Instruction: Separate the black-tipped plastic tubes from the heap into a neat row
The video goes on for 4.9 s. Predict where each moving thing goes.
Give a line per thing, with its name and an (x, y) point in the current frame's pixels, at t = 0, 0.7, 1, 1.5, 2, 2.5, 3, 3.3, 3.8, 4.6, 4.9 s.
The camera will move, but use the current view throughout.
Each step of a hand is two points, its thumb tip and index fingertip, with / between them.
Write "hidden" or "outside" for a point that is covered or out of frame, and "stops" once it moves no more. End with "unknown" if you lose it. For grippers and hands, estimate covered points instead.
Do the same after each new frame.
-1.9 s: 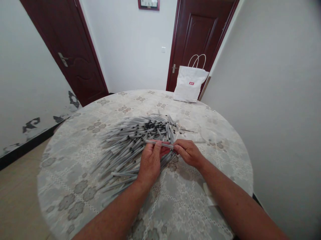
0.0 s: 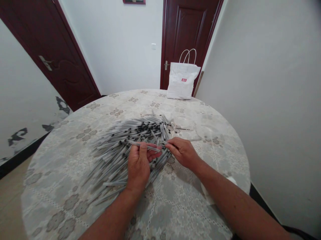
translucent gray pen tube: (145, 146) (160, 154) (163, 152) (159, 145) (155, 143) stops
left hand: (144, 143)/(148, 146) (163, 150)/(167, 156) (166, 152)/(169, 160) (158, 146)/(159, 143) (151, 142)/(154, 142) (152, 143)/(155, 142) (152, 143)/(155, 142) (153, 143)/(155, 142) (150, 142)/(153, 142) (154, 144)/(156, 143) (153, 143)/(156, 142)
right hand: (167, 146)/(165, 146) (191, 121)/(190, 114) (178, 133)/(175, 137) (173, 137)/(176, 146) (171, 140)/(169, 140) (172, 140)/(171, 147) (172, 142)/(170, 139) (172, 141)/(170, 142) (186, 130)/(184, 131) (174, 142)/(170, 142) (178, 147)/(176, 145)

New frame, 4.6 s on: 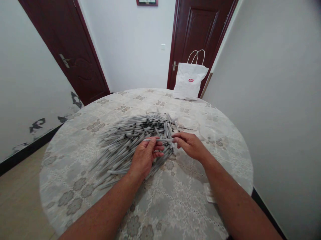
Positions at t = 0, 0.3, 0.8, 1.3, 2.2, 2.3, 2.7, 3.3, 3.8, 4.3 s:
translucent gray pen tube: (159, 140) (157, 140) (156, 139) (160, 142) (149, 136) (151, 137) (142, 135) (150, 138) (154, 141) (155, 141)
thin black pen refill: hidden hidden hidden hidden (171, 141) (172, 141) (184, 133) (187, 133) (185, 129) (185, 128)
left hand: (156, 139)/(158, 139) (156, 138)/(158, 138) (155, 137)/(157, 137) (158, 140)/(160, 140) (146, 134)/(149, 135) (149, 135)/(151, 135) (145, 134)/(146, 133) (150, 135)/(151, 137) (155, 139)/(157, 140) (155, 139)/(157, 139)
right hand: (176, 139)/(172, 139) (180, 144)/(177, 143) (199, 155)/(197, 154) (201, 126)/(200, 123) (179, 146)/(176, 147) (179, 145)/(176, 146) (192, 136)/(191, 137) (196, 135)/(193, 134) (189, 136)/(188, 135) (186, 135)/(186, 132)

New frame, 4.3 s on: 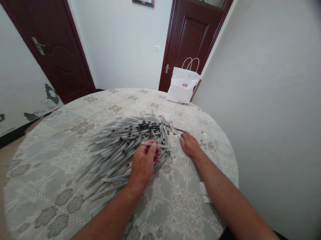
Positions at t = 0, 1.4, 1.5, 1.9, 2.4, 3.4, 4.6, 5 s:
translucent gray pen tube: (156, 145) (188, 143) (187, 143) (184, 142) hidden hidden hidden hidden
translucent gray pen tube: hidden hidden hidden hidden (167, 158) (175, 134) (161, 151) (160, 150)
left hand: (158, 143)/(157, 142) (163, 155)/(162, 152) (164, 158)/(163, 155) (162, 166)/(161, 162) (162, 163)/(162, 163) (178, 190)/(175, 190) (168, 151)/(168, 150) (166, 150)/(167, 152)
right hand: (181, 138)/(181, 135) (196, 143)/(193, 142) (195, 143)/(191, 141) (191, 141)/(188, 139) (174, 157)/(176, 155) (193, 134)/(191, 138) (175, 155)/(171, 154) (172, 159)/(171, 163)

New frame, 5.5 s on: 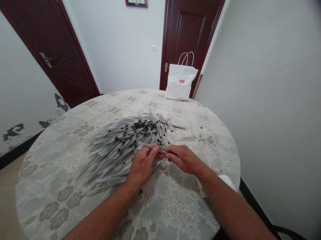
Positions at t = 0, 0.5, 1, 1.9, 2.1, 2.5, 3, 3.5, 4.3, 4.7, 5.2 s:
translucent gray pen tube: (155, 149) (147, 144) (150, 146) (159, 155) (163, 148) (150, 142) (148, 142) stops
left hand: (159, 147)/(161, 149) (153, 142)/(154, 146) (156, 144)/(158, 150) (161, 149)/(166, 157) (160, 148)/(165, 152) (150, 141)/(153, 139) (150, 141)/(153, 142) (151, 142)/(154, 142) (152, 141)/(154, 141) stops
right hand: (166, 156)/(163, 158) (176, 154)/(169, 153) (185, 132)/(183, 132) (173, 136)/(169, 129) (171, 137)/(167, 135) (166, 143)/(169, 153) (166, 144)/(164, 149) (165, 145)/(164, 151) (165, 143)/(164, 150) (164, 143)/(164, 148) (164, 145)/(162, 136)

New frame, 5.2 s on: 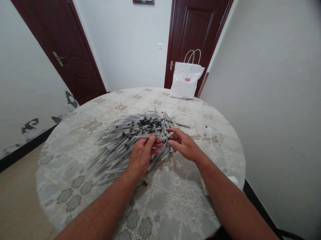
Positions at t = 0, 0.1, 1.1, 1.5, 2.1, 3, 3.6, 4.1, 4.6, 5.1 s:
translucent gray pen tube: (151, 137) (151, 138) (149, 136) (154, 139) (154, 141) (148, 137) (145, 135) (151, 138) (156, 141) (164, 141)
thin black pen refill: hidden hidden hidden hidden hidden (165, 144) (186, 140) (183, 131) (186, 135) (186, 135)
left hand: (156, 137)/(158, 136) (156, 137)/(158, 136) (151, 133)/(152, 136) (156, 137)/(157, 139) (158, 139)/(148, 129) (151, 135)/(138, 125) (147, 133)/(132, 123) (153, 137)/(138, 124) (156, 139)/(147, 125) (160, 140)/(161, 136)
right hand: (169, 142)/(167, 133) (170, 140)/(166, 138) (185, 133)/(183, 132) (193, 126)/(191, 121) (168, 151)/(162, 145) (172, 147)/(169, 146) (192, 142)/(190, 143) (189, 132)/(188, 132) (192, 133)/(190, 133) (172, 146)/(168, 146)

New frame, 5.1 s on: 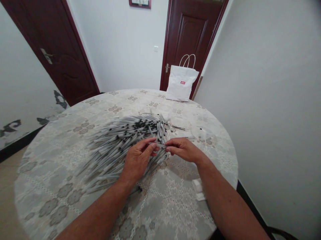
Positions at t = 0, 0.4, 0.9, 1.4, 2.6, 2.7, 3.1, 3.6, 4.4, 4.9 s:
translucent gray pen tube: (160, 145) (181, 134) (182, 141) (181, 142) hidden hidden hidden hidden hidden hidden
translucent gray pen tube: hidden hidden hidden hidden (161, 147) (158, 144) (147, 141) stops
left hand: (156, 144)/(156, 140) (159, 158)/(160, 154) (153, 160)/(154, 161) (153, 160)/(153, 160) (160, 150)/(160, 142) (156, 146)/(154, 136) (152, 141)/(154, 140) stops
right hand: (168, 149)/(164, 149) (187, 136)/(184, 134) (193, 143)/(189, 142) (189, 140)/(187, 140) (172, 144)/(167, 145) (173, 140)/(168, 141) (167, 141)/(164, 149) (167, 144)/(163, 143) (167, 143)/(165, 139) (168, 140)/(165, 145)

